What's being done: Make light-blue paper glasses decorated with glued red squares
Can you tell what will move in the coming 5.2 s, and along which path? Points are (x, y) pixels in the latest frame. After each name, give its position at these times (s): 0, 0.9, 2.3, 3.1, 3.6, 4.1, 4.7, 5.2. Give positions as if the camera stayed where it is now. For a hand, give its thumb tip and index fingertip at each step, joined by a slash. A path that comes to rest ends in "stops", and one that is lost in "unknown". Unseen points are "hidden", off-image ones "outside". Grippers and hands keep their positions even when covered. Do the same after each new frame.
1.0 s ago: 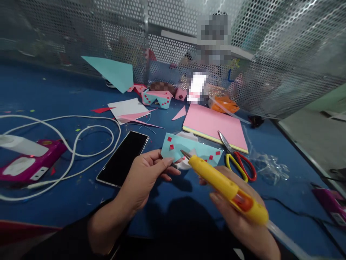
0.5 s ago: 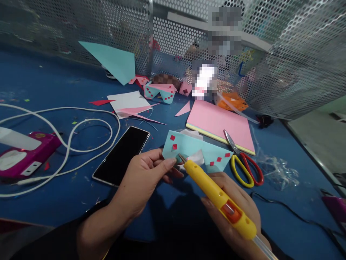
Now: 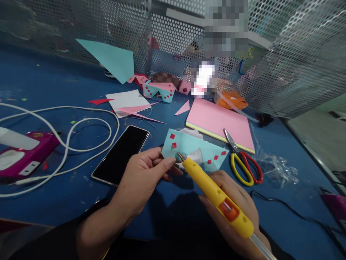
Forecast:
light-blue paper glasses with red squares: (195, 148) (194, 147) (194, 147) (194, 147) (193, 146) (191, 146) (187, 140) (181, 133)
yellow hot glue gun: (217, 195) (218, 195) (218, 195) (218, 195) (219, 197) (244, 180) (304, 159) (290, 163)
left hand: (179, 157)/(181, 159) (180, 156)/(181, 158) (180, 157)/(181, 158) (180, 157)/(182, 157) (177, 155)/(179, 158) (177, 155)/(178, 157) (177, 151)/(173, 149) (171, 145)/(167, 142)
right hand: (200, 191)/(204, 192) (199, 190)/(205, 194) (199, 190)/(206, 195) (200, 189)/(206, 196) (200, 191)/(206, 194) (223, 179)/(221, 181) (297, 166)/(294, 161) (295, 168)/(296, 166)

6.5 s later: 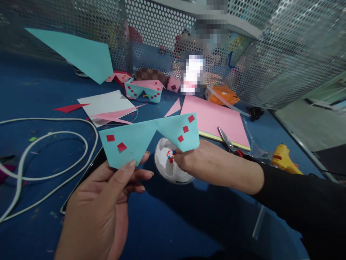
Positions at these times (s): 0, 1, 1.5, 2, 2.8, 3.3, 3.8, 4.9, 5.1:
light-blue paper glasses with red squares: (150, 135) (152, 136) (146, 132) (141, 130) (173, 144) (210, 170) (206, 169) (193, 169) (194, 169)
small red paper square: hidden hidden (179, 154) (186, 149) hidden hidden hidden (188, 188) (189, 188)
left hand: (141, 158)/(136, 153) (142, 160)/(137, 155) (136, 156)/(133, 157) (131, 157)/(128, 151) (160, 165)/(158, 160) (197, 182)/(190, 174) (197, 189)/(200, 186) (192, 193)/(198, 192) (190, 193)/(197, 194)
right hand: (186, 158)/(187, 167) (186, 157)/(184, 163) (182, 155)/(177, 157) (189, 152)/(186, 150) (234, 208)/(234, 222) (222, 173)/(224, 181) (218, 170)/(217, 177) (199, 186)/(194, 192) (196, 186)/(194, 191)

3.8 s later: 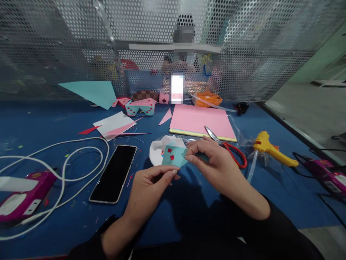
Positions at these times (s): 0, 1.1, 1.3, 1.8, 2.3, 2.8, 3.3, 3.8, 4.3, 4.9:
light-blue paper glasses with red squares: (181, 156) (170, 156) (171, 156) (172, 156) (172, 155) (178, 159) (176, 160) stops
small red paper square: hidden (168, 169) (168, 169) (169, 167) (171, 168) (183, 161) (180, 162) (178, 162) (171, 168) (171, 169)
left hand: (176, 170)/(179, 169) (171, 172)/(174, 170) (170, 172)/(173, 171) (170, 170)/(173, 170) (170, 172)/(174, 171) (173, 173)/(175, 174) (172, 169)/(167, 169) (173, 169)/(175, 170) stops
right hand: (188, 155)/(188, 159) (174, 167)/(171, 170) (173, 167)/(171, 170) (178, 164)/(175, 164) (176, 167)/(175, 169) (185, 158)/(187, 163) (184, 160)/(185, 164) (184, 160)/(183, 165) (177, 167)/(176, 170) (175, 168)/(175, 171)

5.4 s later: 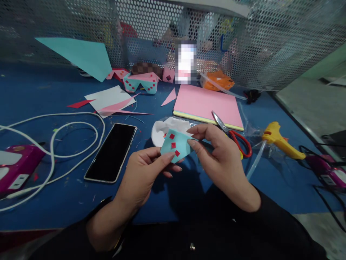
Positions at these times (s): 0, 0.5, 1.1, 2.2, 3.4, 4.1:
light-blue paper glasses with red squares: (183, 144) (179, 147) (180, 146) (184, 145) (141, 86) (146, 97)
left hand: (179, 153)/(179, 155) (181, 154)/(178, 155) (181, 153)/(178, 156) (174, 148)/(171, 151) (133, 84)/(131, 81) (133, 85)/(136, 89)
right hand: (193, 140)/(189, 135) (190, 144)/(185, 139) (190, 144)/(185, 139) (198, 139)/(195, 142) (174, 172)/(162, 169) (180, 154)/(171, 152)

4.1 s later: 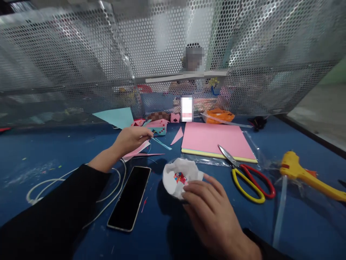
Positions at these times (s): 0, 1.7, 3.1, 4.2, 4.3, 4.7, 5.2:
light-blue paper glasses with red squares: (159, 142) (153, 136) (153, 139) (154, 133) (155, 133) (154, 139) (153, 132)
right hand: (189, 201)/(181, 198) (163, 140)/(163, 140) (156, 148)/(156, 147) (162, 130)/(163, 127) (159, 133)/(159, 124) (167, 138)/(164, 140) (161, 134)/(161, 129)

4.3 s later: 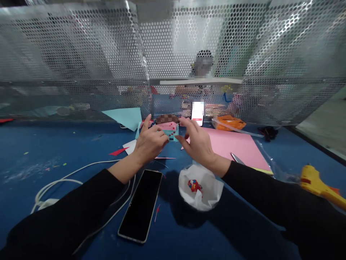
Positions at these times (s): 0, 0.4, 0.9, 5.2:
light-blue paper glasses with red squares: (171, 136) (166, 141) (164, 134) (157, 129)
left hand: (169, 137)/(166, 141) (157, 141)/(157, 138) unknown
right hand: (176, 135)/(176, 126) (180, 141)/(176, 143) (172, 136)/(172, 131) (161, 133)/(160, 128)

